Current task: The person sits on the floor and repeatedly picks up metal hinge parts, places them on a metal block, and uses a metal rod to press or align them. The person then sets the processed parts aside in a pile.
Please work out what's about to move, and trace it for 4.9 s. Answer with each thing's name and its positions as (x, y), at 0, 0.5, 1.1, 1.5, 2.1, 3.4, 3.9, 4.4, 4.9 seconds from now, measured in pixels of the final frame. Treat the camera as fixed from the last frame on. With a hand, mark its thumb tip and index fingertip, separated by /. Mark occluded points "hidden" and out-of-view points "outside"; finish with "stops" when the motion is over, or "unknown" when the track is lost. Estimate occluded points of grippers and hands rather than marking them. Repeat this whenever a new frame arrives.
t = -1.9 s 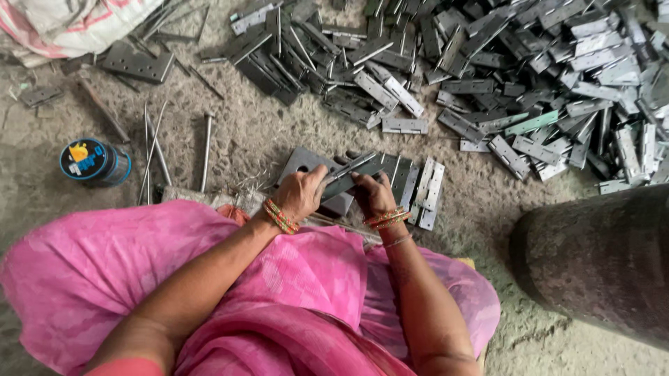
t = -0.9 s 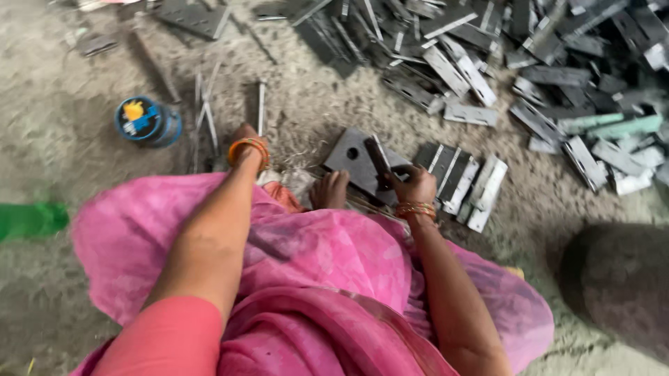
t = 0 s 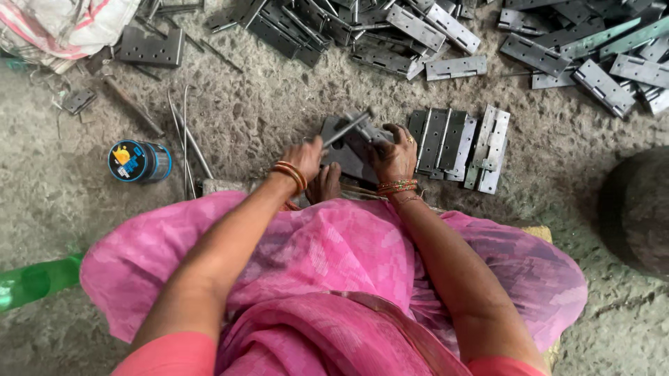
long steel rod with bolt head: (345, 129) (242, 42) (334, 121) (314, 95) (329, 116) (293, 125) (296, 106) outside outside
steel butt hinge: (363, 138) (362, 136) (347, 144) (355, 113) (361, 111) (360, 107) (375, 110) (367, 110) (364, 110)
left hand: (323, 139)/(317, 138) (270, 78)/(275, 74) (322, 139)/(311, 149) (308, 114)/(301, 128) (320, 135)/(311, 142) (280, 153)/(279, 151) (290, 123)/(284, 127) (222, 51)/(226, 15) (294, 53)/(295, 52)
right hand: (369, 151)/(372, 146) (370, 156)/(372, 149) (357, 160)/(360, 139) (365, 126)/(365, 107) (351, 138)/(369, 108) (347, 106)/(360, 91) (367, 100)/(374, 91) (356, 107)/(370, 96) (354, 106)/(365, 97)

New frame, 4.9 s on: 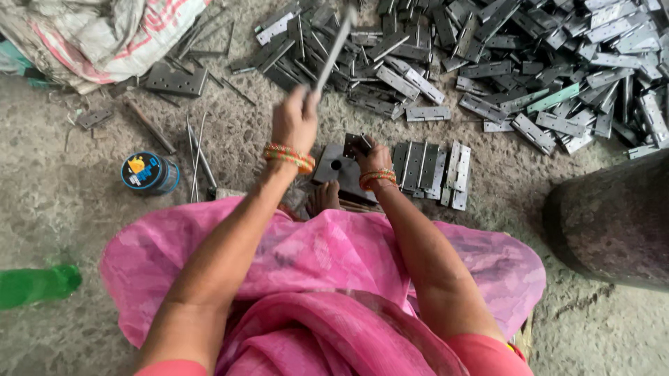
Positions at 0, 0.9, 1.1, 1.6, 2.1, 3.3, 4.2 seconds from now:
long steel rod with bolt head: (332, 54) (286, 40) (349, 83) (301, 54) (349, 142) (309, 130) (309, 130)
steel butt hinge: (358, 146) (354, 148) (356, 148) (355, 150) (358, 153) (449, 169) (449, 169)
dark steel butt hinge: hidden hidden hidden hidden hidden (379, 115) (365, 78)
left hand: (315, 92)/(314, 93) (303, 65)/(294, 46) (341, 129)/(335, 106) (312, 75)/(311, 64) (337, 159)/(335, 153) (364, 120)/(370, 107) (350, 92)/(354, 72)
right hand: (349, 143)/(358, 137) (349, 146)/(361, 133) (350, 148)/(360, 137) (354, 147)/(365, 136) (353, 149)/(358, 138) (461, 157)/(468, 149) (423, 159)/(426, 154)

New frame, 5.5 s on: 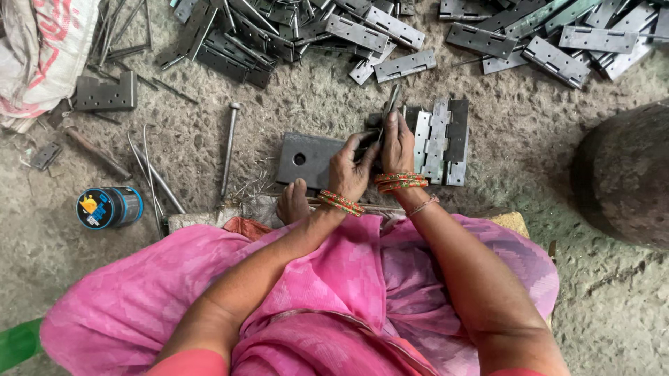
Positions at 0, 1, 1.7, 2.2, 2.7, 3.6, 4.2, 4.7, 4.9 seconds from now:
dark steel butt hinge: (389, 113) (372, 125) (398, 125) (398, 125) (398, 125) (398, 125) (398, 125) hidden hidden
shiny steel butt hinge: hidden hidden hidden hidden hidden (151, 12) (308, 137) (375, 120) (382, 129)
left hand: (376, 144)/(373, 133) (352, 129)/(356, 129) (296, 121)/(295, 120) (248, 82)/(242, 86) (248, 70)/(243, 78) (183, 28)/(166, 17) (312, 154)/(302, 143) (365, 134)/(357, 127) (370, 138)/(375, 131)
right hand: (394, 114)/(378, 119) (391, 117)/(387, 125) (443, 112)/(450, 104) (437, 117)/(443, 109) (433, 121)/(437, 113) (399, 120)/(403, 112) (365, 144)/(367, 135) (378, 123)/(379, 118) (389, 124)/(393, 111)

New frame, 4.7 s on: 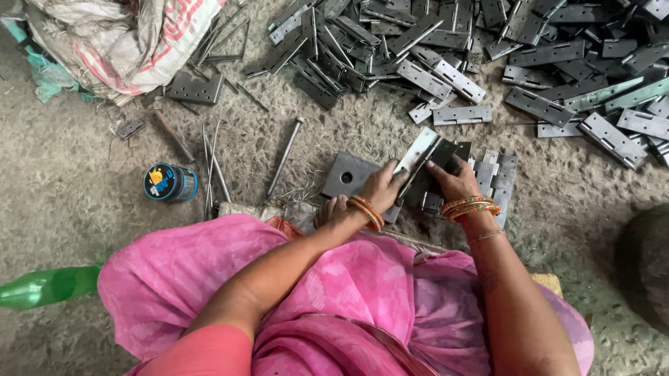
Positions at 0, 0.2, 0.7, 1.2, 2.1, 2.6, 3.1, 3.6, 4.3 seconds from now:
long steel rod with bolt head: (284, 158) (284, 158) (284, 158) (284, 158) (284, 158) (284, 158) (290, 146) (300, 137) (380, 155)
shiny steel butt hinge: (429, 159) (433, 169) (448, 175) stops
grey steel butt hinge: hidden hidden hidden hidden (369, 138) (417, 175) (398, 166) (387, 168) (382, 171)
left hand: (412, 171)/(405, 163) (416, 175)/(421, 170) (359, 154)/(356, 151) (286, 84)/(280, 65) (355, 148)/(359, 140) (401, 181)/(408, 170) (277, 159)/(277, 159) (298, 146)/(293, 150) (359, 182)/(358, 166)
right hand: (426, 163)/(428, 159) (437, 166)/(442, 155) (492, 176)/(497, 163) (498, 188)/(503, 177) (449, 171)/(453, 160) (431, 161)/(434, 155) (396, 168)/(401, 158) (388, 170)/(391, 159) (383, 168)/(383, 155)

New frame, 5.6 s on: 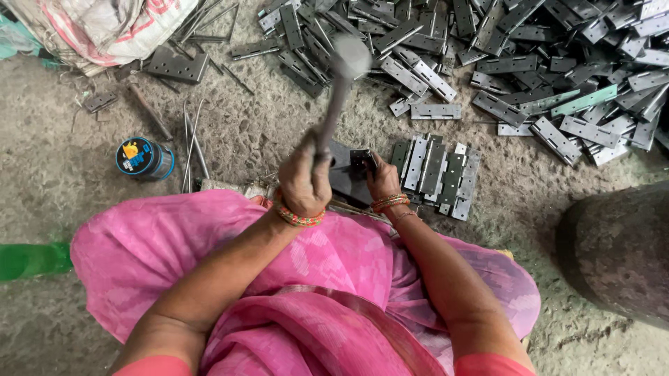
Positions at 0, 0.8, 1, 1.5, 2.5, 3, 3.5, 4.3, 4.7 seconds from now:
long steel rod with bolt head: (334, 104) (357, 156) (354, 80) (341, 137) (255, 131) stops
grey steel butt hinge: (363, 163) (354, 163) (358, 162) (358, 160) (429, 165) stops
steel butt hinge with pin: hidden hidden hidden hidden hidden hidden (313, 125) (324, 140) (341, 101)
left hand: (326, 155)/(322, 130) (343, 173)/(344, 158) (329, 142)/(328, 120) (327, 163)/(325, 155) (298, 88)/(283, 86) (292, 70)/(281, 73) (315, 125)/(307, 125) (315, 162)/(311, 148) (338, 125)/(333, 113)
right hand: (367, 164)/(367, 149) (362, 165)/(363, 152) (363, 164)/(363, 155) (364, 162)/(364, 157) (441, 159)/(449, 149) (441, 164)/(448, 156) (401, 167)/(406, 156) (380, 175)/(383, 166) (375, 182)/(374, 174)

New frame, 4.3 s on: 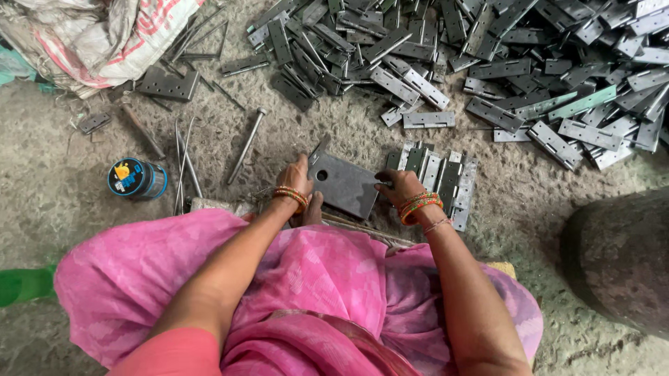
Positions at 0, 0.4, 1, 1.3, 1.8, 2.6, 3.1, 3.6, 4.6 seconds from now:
long steel rod with bolt head: (246, 146) (246, 146) (246, 146) (246, 146) (246, 146) (246, 146) (260, 141) (266, 137) (323, 160)
steel butt hinge with pin: (318, 153) (331, 113) (330, 162) (375, 168) (341, 155) (364, 158) (357, 179) (348, 178) (335, 184)
left hand: (310, 174)/(305, 161) (329, 138)/(323, 126) (330, 175)/(322, 170) (358, 189)/(350, 179) (336, 179)/(324, 165) (342, 161)/(335, 149) (258, 162)/(255, 157) (277, 144)/(271, 154) (317, 174)/(310, 177)
right hand: (376, 185)/(379, 176) (371, 192)/(370, 184) (363, 187)/(361, 183) (370, 156)/(364, 168) (350, 149)/(339, 168) (377, 139)/(372, 154) (365, 186)/(371, 174) (361, 185)/(366, 181) (344, 192)/(358, 169)

